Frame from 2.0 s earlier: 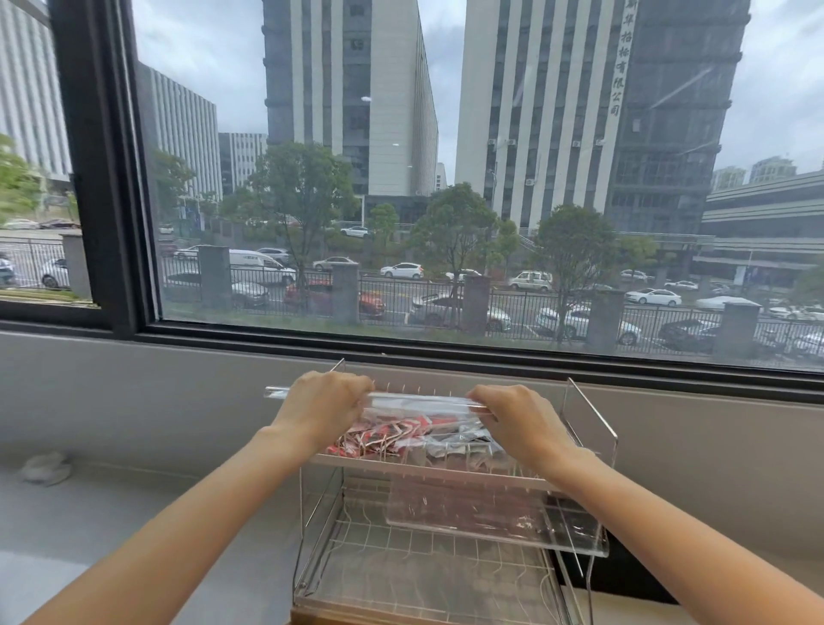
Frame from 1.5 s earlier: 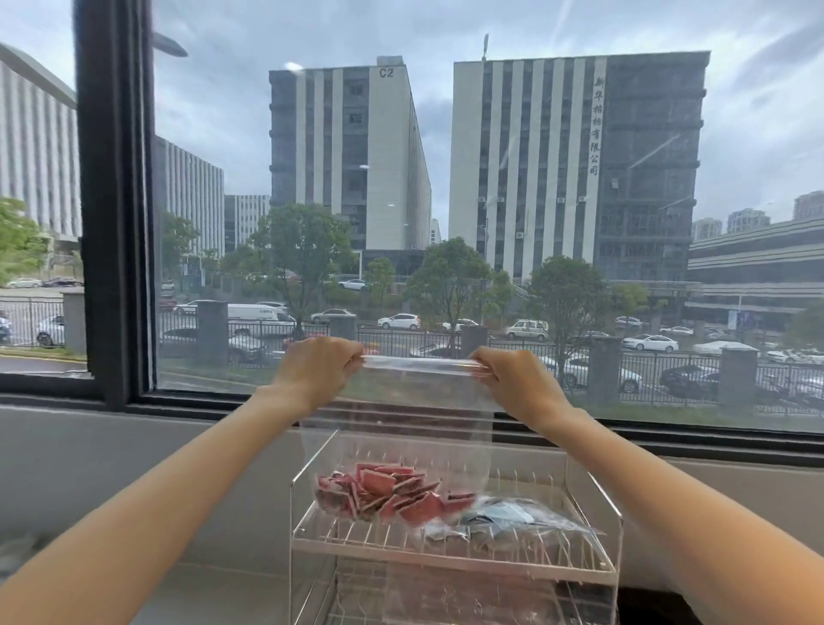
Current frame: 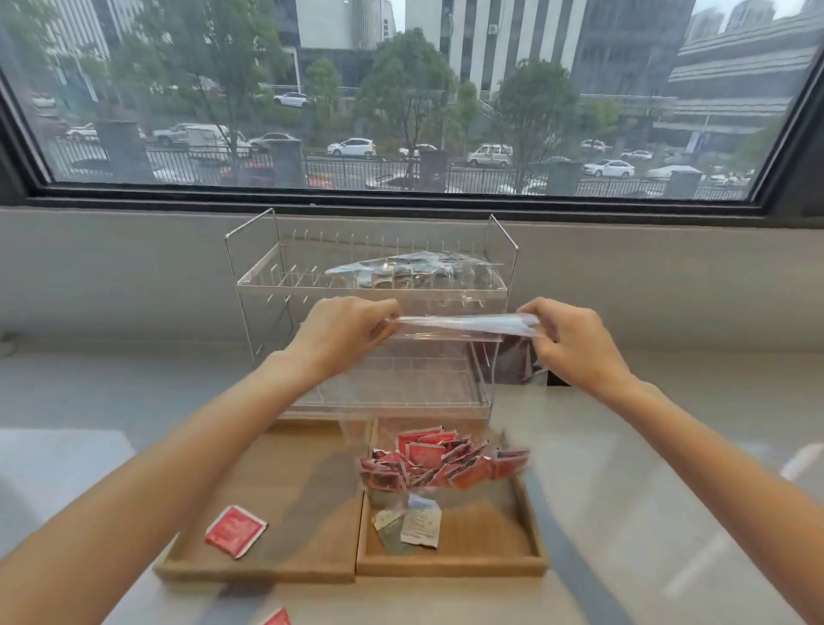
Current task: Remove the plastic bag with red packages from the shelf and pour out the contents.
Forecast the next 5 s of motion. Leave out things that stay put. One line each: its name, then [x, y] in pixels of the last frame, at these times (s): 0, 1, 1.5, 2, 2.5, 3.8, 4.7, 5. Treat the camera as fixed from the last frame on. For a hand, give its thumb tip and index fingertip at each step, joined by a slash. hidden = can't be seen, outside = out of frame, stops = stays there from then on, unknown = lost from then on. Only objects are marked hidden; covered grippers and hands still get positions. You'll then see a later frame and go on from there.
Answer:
clear plastic bag for red packets: [435, 399] [432, 420] [435, 423] [432, 437] [439, 456] [441, 468] [440, 449] [444, 443]
bunch of red packets: [438, 461] [439, 472] [443, 480] [429, 491] [432, 498] [434, 504] stops
left hand: [400, 313]/[396, 306] [411, 480]/[372, 416] [400, 464]/[404, 463] [384, 386]/[396, 379] [409, 394]/[419, 384] [413, 411]/[416, 400] [392, 405]/[394, 405] [385, 398]/[388, 401]
right hand: [535, 327]/[516, 317] [483, 360]/[480, 357] [487, 372]/[483, 370] [463, 361]/[459, 399] [410, 390]/[416, 423] [407, 404]/[413, 409] [432, 324]/[419, 353] [463, 385]/[459, 403]

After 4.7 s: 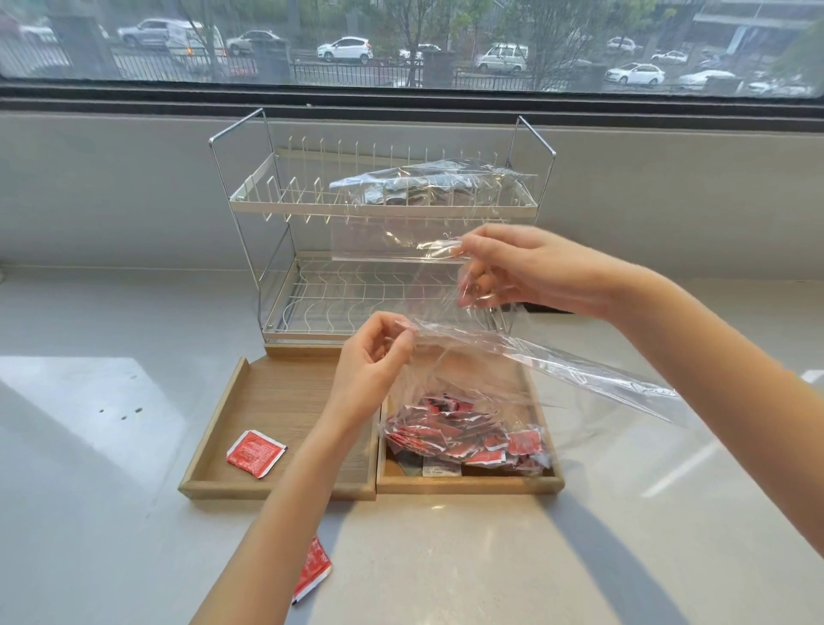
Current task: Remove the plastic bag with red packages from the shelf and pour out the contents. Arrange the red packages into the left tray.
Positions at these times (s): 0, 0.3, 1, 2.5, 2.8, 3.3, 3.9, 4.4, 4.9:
clear plastic bag for red packets: [470, 380] [473, 374] [481, 353] [463, 351] [459, 349] [383, 340] [318, 411] [310, 386] [289, 362]
bunch of red packets: [463, 434] [464, 434] [463, 429] [446, 418] [449, 413] [390, 418] [327, 449] [321, 405] [305, 387]
left hand: [414, 333]/[417, 333] [405, 326]/[410, 329] [395, 315]/[398, 319] [424, 445]/[408, 388] [420, 421]/[412, 387] [342, 413]/[325, 391] [268, 465]/[240, 427] [244, 392]/[230, 373] [211, 353]/[198, 326]
right hand: [462, 242]/[446, 276] [496, 312]/[489, 331] [549, 283]/[555, 296] [494, 441]/[488, 414] [500, 435]/[493, 408] [435, 405]/[440, 387] [371, 432]/[387, 410] [371, 366]/[370, 373] [373, 313]/[375, 315]

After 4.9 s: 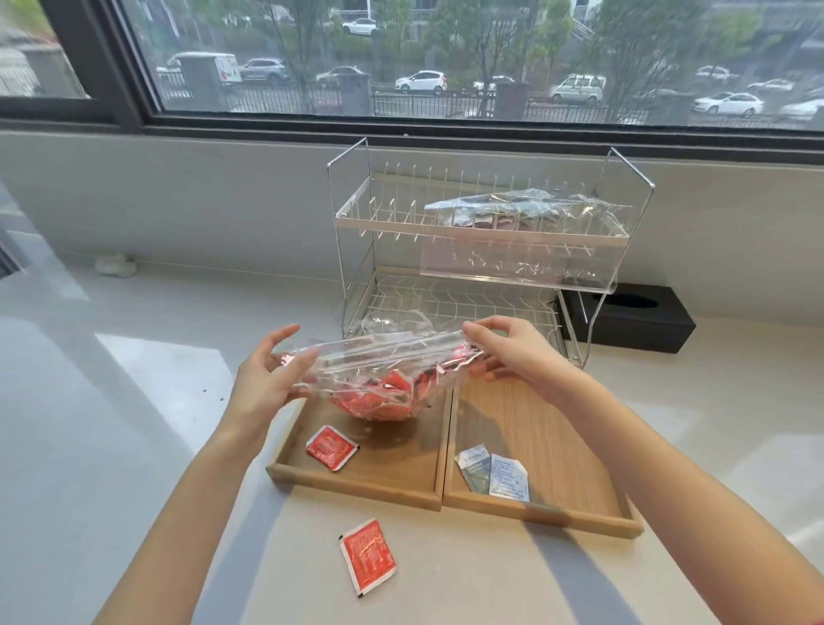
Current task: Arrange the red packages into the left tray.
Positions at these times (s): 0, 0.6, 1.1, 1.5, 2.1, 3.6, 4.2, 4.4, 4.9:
clear plastic bag for red packets: [380, 365] [387, 344] [376, 307] [388, 296] [390, 258] [454, 450] [462, 428] [480, 429] [633, 431]
left hand: [317, 348]/[306, 324] [298, 308]/[297, 309] [265, 217]/[258, 234] [278, 213]/[279, 212] [246, 161]/[259, 161] [350, 452]/[348, 437] [378, 421]/[369, 399] [389, 412]/[391, 380] [516, 397]/[524, 393]
right hand: [461, 327]/[460, 330] [474, 297]/[467, 286] [470, 203]/[465, 225] [503, 185]/[497, 215] [546, 143]/[530, 173] [587, 470]/[577, 467] [551, 424]/[553, 401] [574, 423]/[565, 397] [746, 398]/[737, 387]

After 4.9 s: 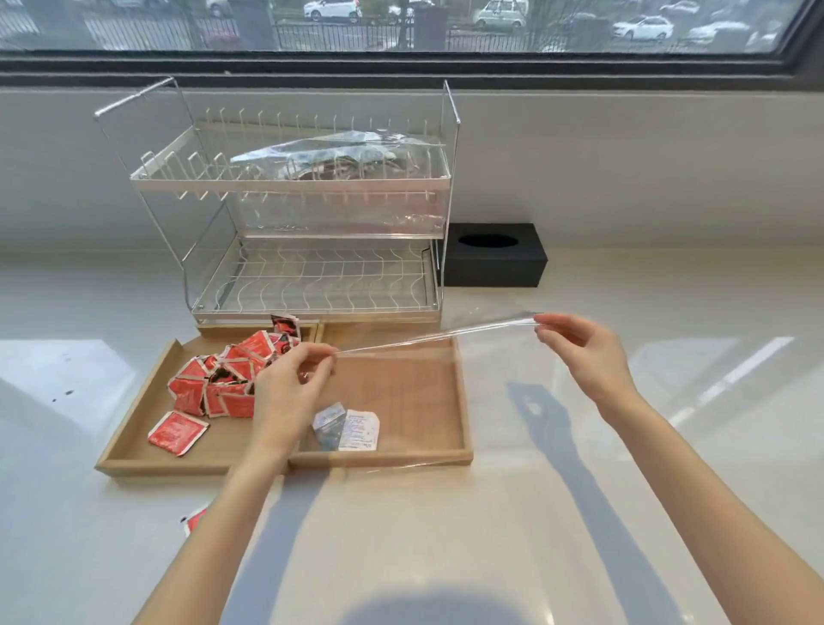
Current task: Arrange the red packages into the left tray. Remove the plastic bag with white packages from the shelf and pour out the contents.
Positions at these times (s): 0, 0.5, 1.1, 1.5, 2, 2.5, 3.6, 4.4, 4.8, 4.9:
clear plastic bag for red packets: [435, 374] [555, 314] [541, 328] [535, 330] [530, 331] [521, 336] stops
clear plastic bag for white packets: [345, 180] [345, 180] [345, 180] [345, 180] [345, 180] [345, 180] [345, 180] [318, 53] [310, 21] [315, 122]
bunch of white packets: [345, 162] [345, 162] [345, 162] [345, 162] [345, 162] [345, 162] [345, 162] [333, 108] [323, 111] [330, 193]
left hand: [333, 357]/[341, 351] [461, 281]/[465, 276] [495, 354]/[482, 353] [521, 354]/[509, 329] [524, 360]/[506, 333] [495, 312]/[477, 275] [296, 159]/[283, 109] outside outside outside
right hand: [543, 327]/[536, 318] [663, 264]/[654, 264] [623, 365]/[618, 362] [568, 351]/[573, 326] [543, 359]/[545, 335] [517, 321]/[527, 278] [396, 146]/[392, 104] outside outside outside

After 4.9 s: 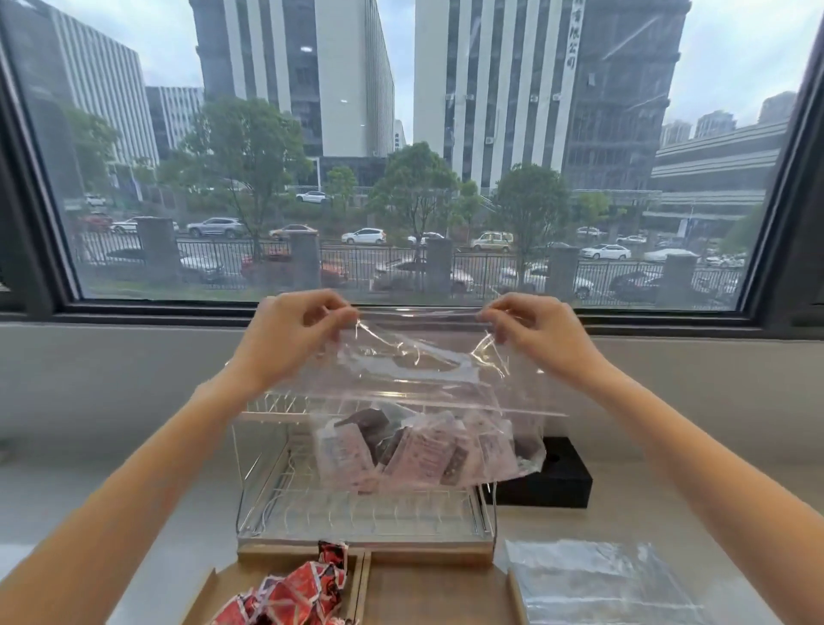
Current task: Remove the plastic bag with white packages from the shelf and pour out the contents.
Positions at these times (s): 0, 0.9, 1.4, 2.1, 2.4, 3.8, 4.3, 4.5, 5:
clear plastic bag for white packets: [422, 402] outside outside outside outside outside outside outside [386, 615]
bunch of white packets: [422, 448] outside outside outside outside stops
left hand: [358, 310]/[356, 322] [353, 556]/[359, 574] [294, 547]/[350, 525] [345, 576]/[360, 574] [358, 576]/[369, 584] [360, 599]/[364, 578] [330, 566]/[337, 565] [326, 558]/[336, 558] [322, 554]/[331, 553]
right hand: [481, 312]/[474, 317] outside/[363, 581] [404, 535]/[401, 518] [408, 504]/[396, 560] [355, 566]/[362, 606] [359, 576]/[365, 574] [395, 484]/[397, 494] [404, 489]/[392, 489] [450, 500]/[443, 507]

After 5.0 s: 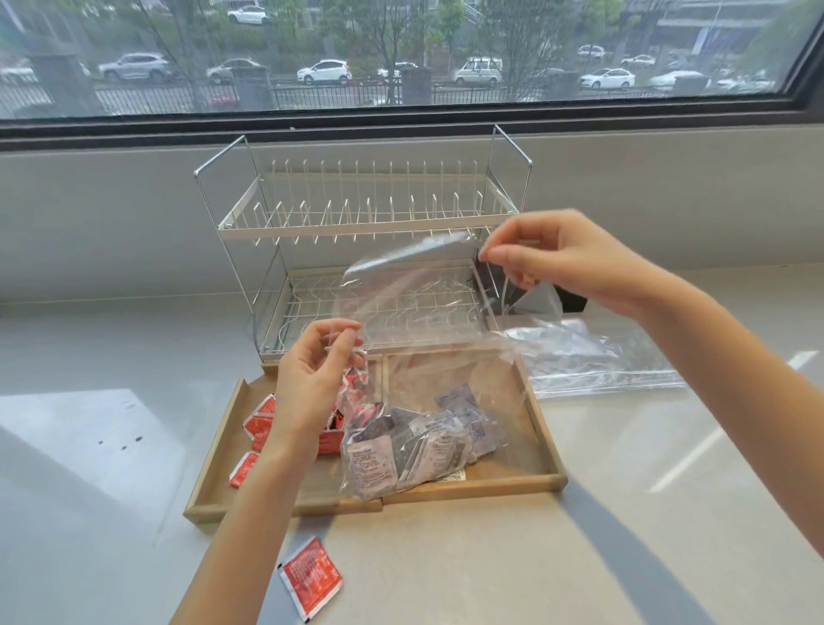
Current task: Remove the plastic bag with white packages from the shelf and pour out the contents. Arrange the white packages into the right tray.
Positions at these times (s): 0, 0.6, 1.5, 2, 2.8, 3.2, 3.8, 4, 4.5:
clear plastic bag for white packets: [425, 367] [431, 356] [422, 358] [420, 370] [448, 402] [460, 411] [462, 396] [460, 387] [458, 374]
bunch of white packets: [422, 445] [420, 446] [415, 439] [415, 438] [460, 465] [468, 446] [463, 411] [457, 408] [456, 389]
left hand: [353, 330]/[362, 327] [344, 330]/[353, 325] [352, 362]/[346, 337] [388, 450]/[356, 403] [402, 447]/[381, 408] [402, 434]/[398, 412] [388, 409]/[392, 390] [384, 375]/[390, 376] [382, 344]/[390, 326]
right hand: [486, 261]/[480, 266] [533, 251]/[530, 255] [461, 432]/[469, 397] [460, 431]/[466, 415] [513, 425]/[513, 425] [532, 422]/[529, 430] [544, 376]/[533, 383] [543, 364]/[541, 369] [560, 340]/[548, 336]

